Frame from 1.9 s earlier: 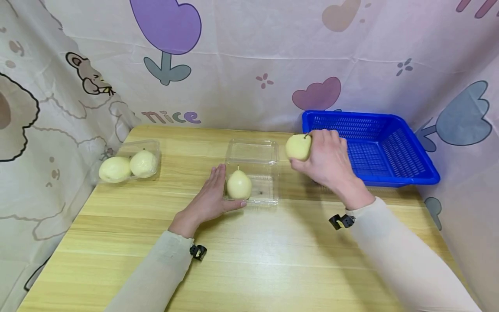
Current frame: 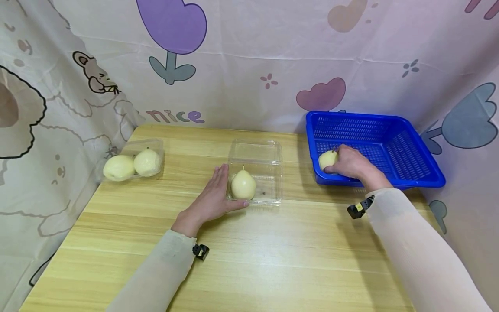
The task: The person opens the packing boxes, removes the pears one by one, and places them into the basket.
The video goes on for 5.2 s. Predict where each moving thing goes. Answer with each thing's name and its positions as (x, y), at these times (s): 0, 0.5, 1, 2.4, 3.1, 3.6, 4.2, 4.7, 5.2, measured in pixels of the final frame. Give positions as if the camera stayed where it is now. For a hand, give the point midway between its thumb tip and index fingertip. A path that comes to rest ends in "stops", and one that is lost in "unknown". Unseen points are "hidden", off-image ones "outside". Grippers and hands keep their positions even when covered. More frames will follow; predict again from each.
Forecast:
right hand: (328, 163) (327, 164) (327, 164) (308, 136) (250, 167) (237, 185) (241, 181) (248, 180) (247, 180)

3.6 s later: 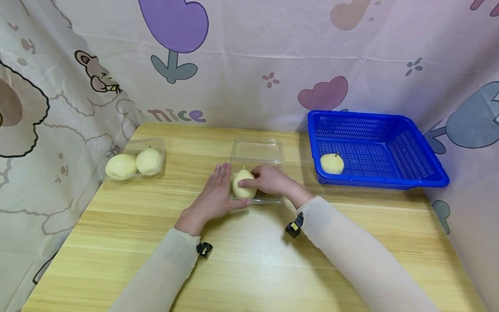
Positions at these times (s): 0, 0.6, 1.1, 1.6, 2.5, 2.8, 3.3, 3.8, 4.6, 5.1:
yellow pear: (244, 184) (248, 181) (253, 178) (253, 179) (281, 146) (306, 131) (336, 127) (332, 137) (328, 146) (328, 147)
right hand: (238, 184) (242, 180) (250, 179) (249, 180) (277, 149) (305, 132) (334, 125) (331, 135) (325, 151) (325, 148)

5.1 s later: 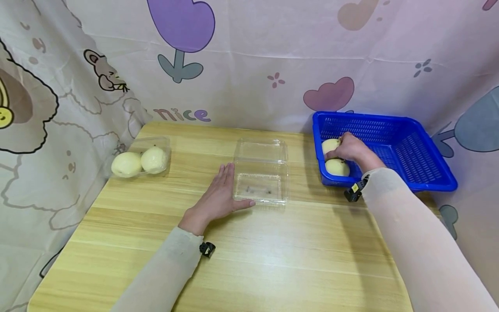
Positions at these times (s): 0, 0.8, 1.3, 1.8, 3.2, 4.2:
right hand: (329, 150) (333, 141) (338, 131) (334, 134) (312, 167) (312, 167)

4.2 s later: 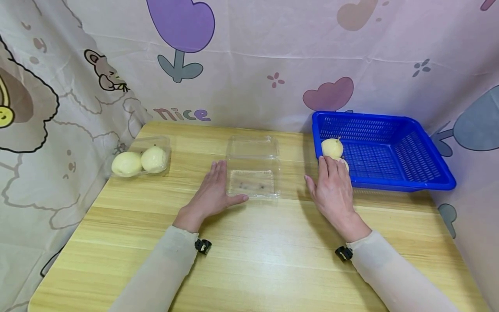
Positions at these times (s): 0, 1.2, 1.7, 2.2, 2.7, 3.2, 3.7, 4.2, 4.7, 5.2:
open clear plastic clamshell box: (253, 168) (248, 164) (244, 165) (238, 162) (232, 163) (233, 169) (237, 174) (237, 174) (236, 175) (227, 186)
left hand: (230, 179) (234, 174) (230, 175) (224, 173) (218, 181) (217, 188) (219, 187) (233, 178) (238, 183) (227, 198)

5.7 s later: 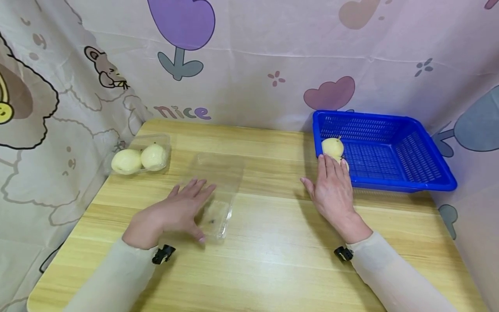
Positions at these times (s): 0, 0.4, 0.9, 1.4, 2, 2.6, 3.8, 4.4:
open clear plastic clamshell box: (210, 197) (192, 203) (170, 218) (146, 233) (127, 229) stops
closed clear plastic box with two pears: (140, 157) (140, 157) (140, 157) (140, 157) (140, 157) (140, 157) (160, 151) (190, 148)
left hand: (205, 213) (186, 219) (162, 226) (141, 216) (127, 208) (145, 164) (173, 151) (202, 152)

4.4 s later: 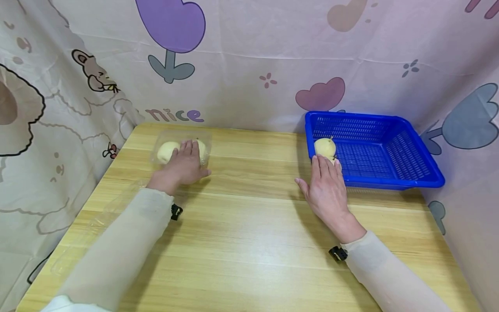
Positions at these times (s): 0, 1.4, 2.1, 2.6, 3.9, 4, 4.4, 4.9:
closed clear plastic box with two pears: (182, 151) (224, 162) (252, 173) (256, 177) (264, 175) stops
left hand: (195, 155) (218, 171) (246, 193) (246, 195) (237, 178) (237, 177) (236, 175) (226, 170)
right hand: (302, 168) (286, 165) (262, 174) unknown

